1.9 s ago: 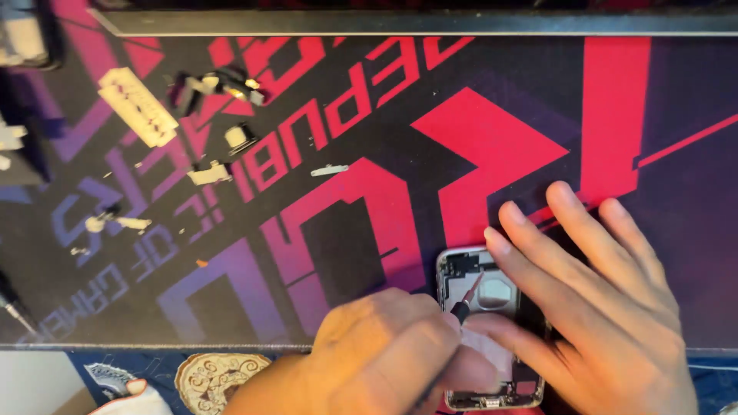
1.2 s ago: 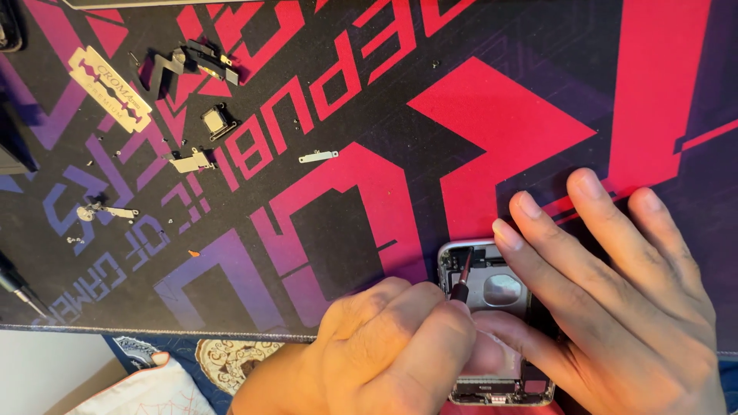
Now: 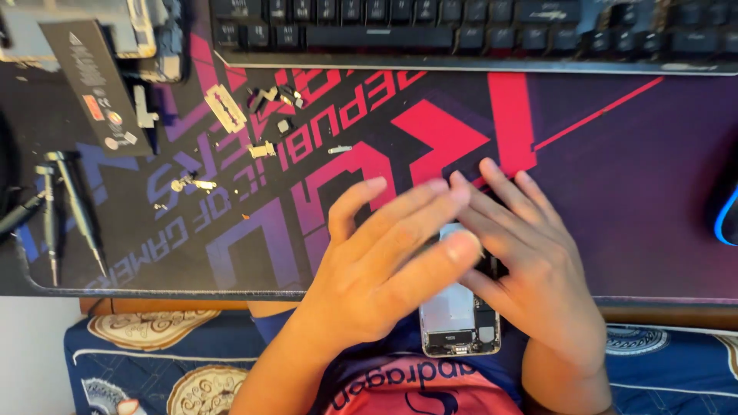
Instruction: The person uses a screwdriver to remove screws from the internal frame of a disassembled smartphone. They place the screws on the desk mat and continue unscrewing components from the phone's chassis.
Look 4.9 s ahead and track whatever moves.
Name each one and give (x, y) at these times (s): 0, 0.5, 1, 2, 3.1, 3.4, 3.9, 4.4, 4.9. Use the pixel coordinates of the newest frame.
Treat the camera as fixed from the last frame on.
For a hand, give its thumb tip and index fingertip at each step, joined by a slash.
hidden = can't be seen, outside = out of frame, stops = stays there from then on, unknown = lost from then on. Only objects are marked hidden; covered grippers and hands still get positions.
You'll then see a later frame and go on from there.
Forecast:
opened smartphone chassis: (459, 288) (455, 281) (455, 276) (453, 275) (452, 259) (446, 262) (458, 261) (458, 257) (459, 255)
dark precision screwdriver: (391, 245) (350, 245) (311, 245) (240, 226) (363, 271) (371, 278) (442, 241) (442, 236) (445, 232)
left hand: (439, 242)/(465, 239) (451, 243)/(399, 231) (351, 221)/(333, 196) (265, 211)/(278, 197) (380, 283)/(349, 294) (380, 285)/(366, 271) (455, 249)/(430, 240) (451, 248)/(430, 237) (442, 248)/(435, 233)
right hand: (447, 257)/(450, 199) (443, 259)/(449, 198) (433, 258)/(450, 199) (433, 258)/(449, 197) (439, 238)/(467, 178) (485, 234)/(478, 179) (463, 231)/(475, 181) (461, 234)/(474, 180) (457, 236)/(473, 181)

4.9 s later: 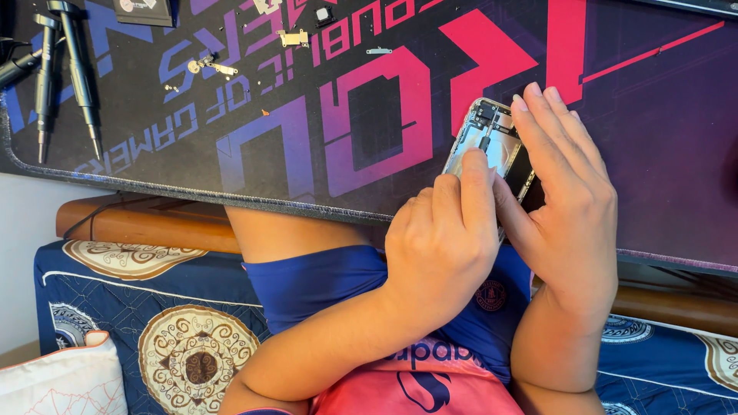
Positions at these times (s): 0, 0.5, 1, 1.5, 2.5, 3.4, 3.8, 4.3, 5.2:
opened smartphone chassis: (487, 184) (487, 186) (487, 185) (485, 186) (484, 187) (483, 190) (479, 193) (478, 194) (483, 209)
dark precision screwdriver: (483, 148) (483, 145) (483, 146) (483, 143) hidden (473, 163) (400, 31) (423, 84) (458, 166)
left hand: (478, 165)/(471, 150) (467, 165)/(474, 155) (469, 172)/(474, 157) (467, 161)/(472, 161) (468, 173)/(481, 138) (477, 171)/(461, 177) (388, 90)/(390, 47) (396, 80)/outside (449, 156)/(468, 138)
right hand: (487, 165)/(518, 102) (489, 166)/(518, 103) (488, 167)/(518, 102) (492, 167)/(516, 104) (488, 169)/(516, 104) (486, 170)/(514, 105) (479, 174)/(514, 106) (479, 176)/(514, 106) (475, 194)/(498, 123)

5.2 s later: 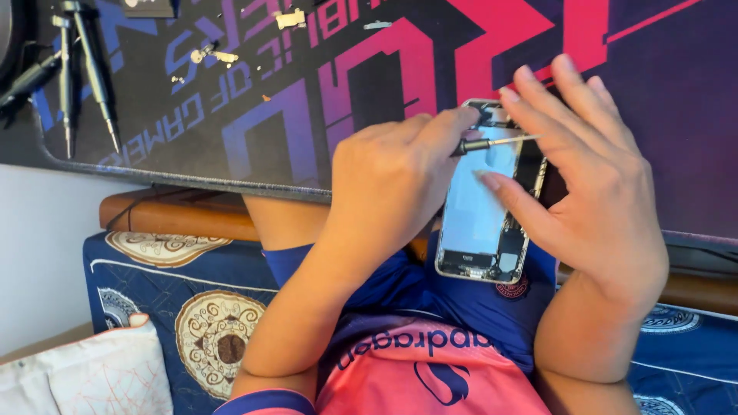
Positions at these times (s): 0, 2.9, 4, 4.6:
dark precision screwdriver: (464, 146) hidden (422, 188) (426, 156)
left hand: (453, 136)/(472, 116) outside/(310, 14) (471, 169)/(441, 159) (445, 148)/(462, 133)
right hand: (484, 175)/(506, 98) (484, 181)/(505, 104) (493, 180)/(499, 124) (486, 178)/(499, 122)

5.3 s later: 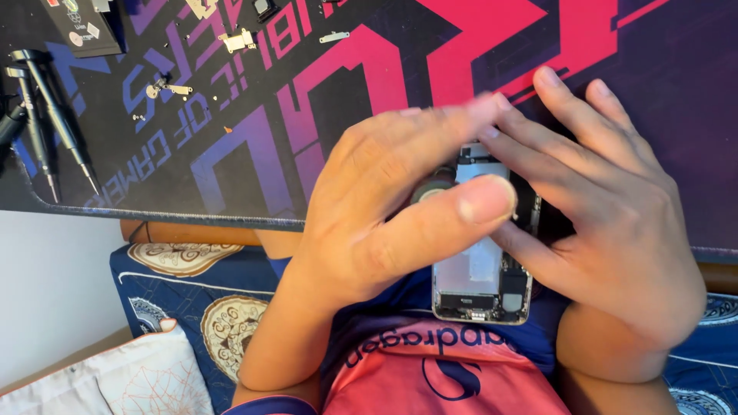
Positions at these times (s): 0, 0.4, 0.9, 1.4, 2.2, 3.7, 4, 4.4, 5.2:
dark precision screwdriver: (435, 190) (386, 191) (333, 192) (288, 193) (331, 158) (356, 219) (425, 178) (424, 177) (461, 193)
left hand: (492, 195)/(495, 162) (460, 196)/(479, 184) (468, 188)/(419, 138) (312, 139)/(311, 124) (341, 104)/(329, 91) (411, 214)/(300, 170) (445, 173)/(417, 167) (443, 172)/(432, 158) (471, 171)/(539, 176)
right hand: (486, 201)/(486, 133) (479, 213)/(488, 135) (476, 213)/(488, 139) (477, 213)/(492, 140) (478, 215)/(492, 142) (477, 219)/(491, 141) (477, 218)/(491, 145) (474, 219)/(488, 143) (500, 208)/(491, 144)

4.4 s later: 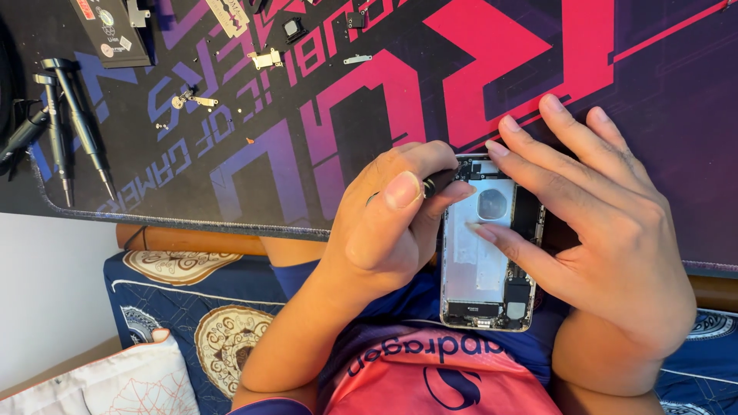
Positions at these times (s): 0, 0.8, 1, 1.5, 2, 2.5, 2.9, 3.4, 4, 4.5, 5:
dark precision screwdriver: (436, 183) (472, 198) (495, 194) (470, 183) (369, 174) (287, 166) (328, 165) (327, 165) (350, 249) (407, 202) (429, 180)
left hand: (453, 179)/(444, 166) (480, 179)/(546, 183) (477, 175)/(575, 201) (479, 157)/(541, 156) (457, 179)/(476, 127) (306, 128)/(306, 101) (354, 136)/(341, 119) (353, 139)/(329, 127) (412, 239)/(395, 201) (447, 197)/(446, 170) (426, 186)/(445, 167)
right hand: (478, 225)/(493, 153) (501, 215)/(495, 155) (518, 202)/(493, 149) (488, 212)/(494, 154) (477, 224)/(494, 149) (483, 219)/(497, 152) (481, 220)/(498, 151) stops

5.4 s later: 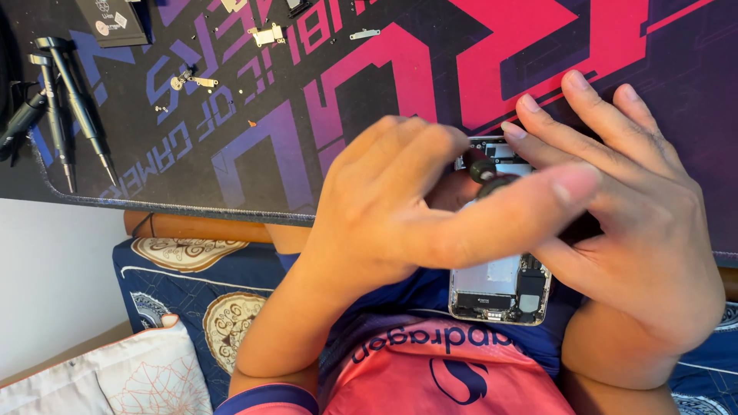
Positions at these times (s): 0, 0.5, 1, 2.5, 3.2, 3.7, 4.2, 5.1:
opened smartphone chassis: (503, 231) (506, 232) (505, 229) (507, 232) (541, 207) (523, 222) (502, 240) (503, 234)
dark precision screwdriver: (484, 173) hidden hidden (155, 102) (161, 127) stops
dark precision screwdriver: (57, 122) (57, 122) (57, 122) (57, 122) (57, 122) (54, 121) (65, 150) (111, 174)
left hand: (436, 147)/(570, 187) (483, 168)/(483, 128) (478, 174)/(433, 152) (117, 144)/(81, 140) outside (48, 154)/(48, 150) (7, 162)/outside (129, 215)/(139, 164)
right hand: (521, 195)/(513, 137) (491, 212)/(511, 137) (491, 213)/(509, 141) (507, 212)/(520, 124) (538, 190)/(561, 101) unknown

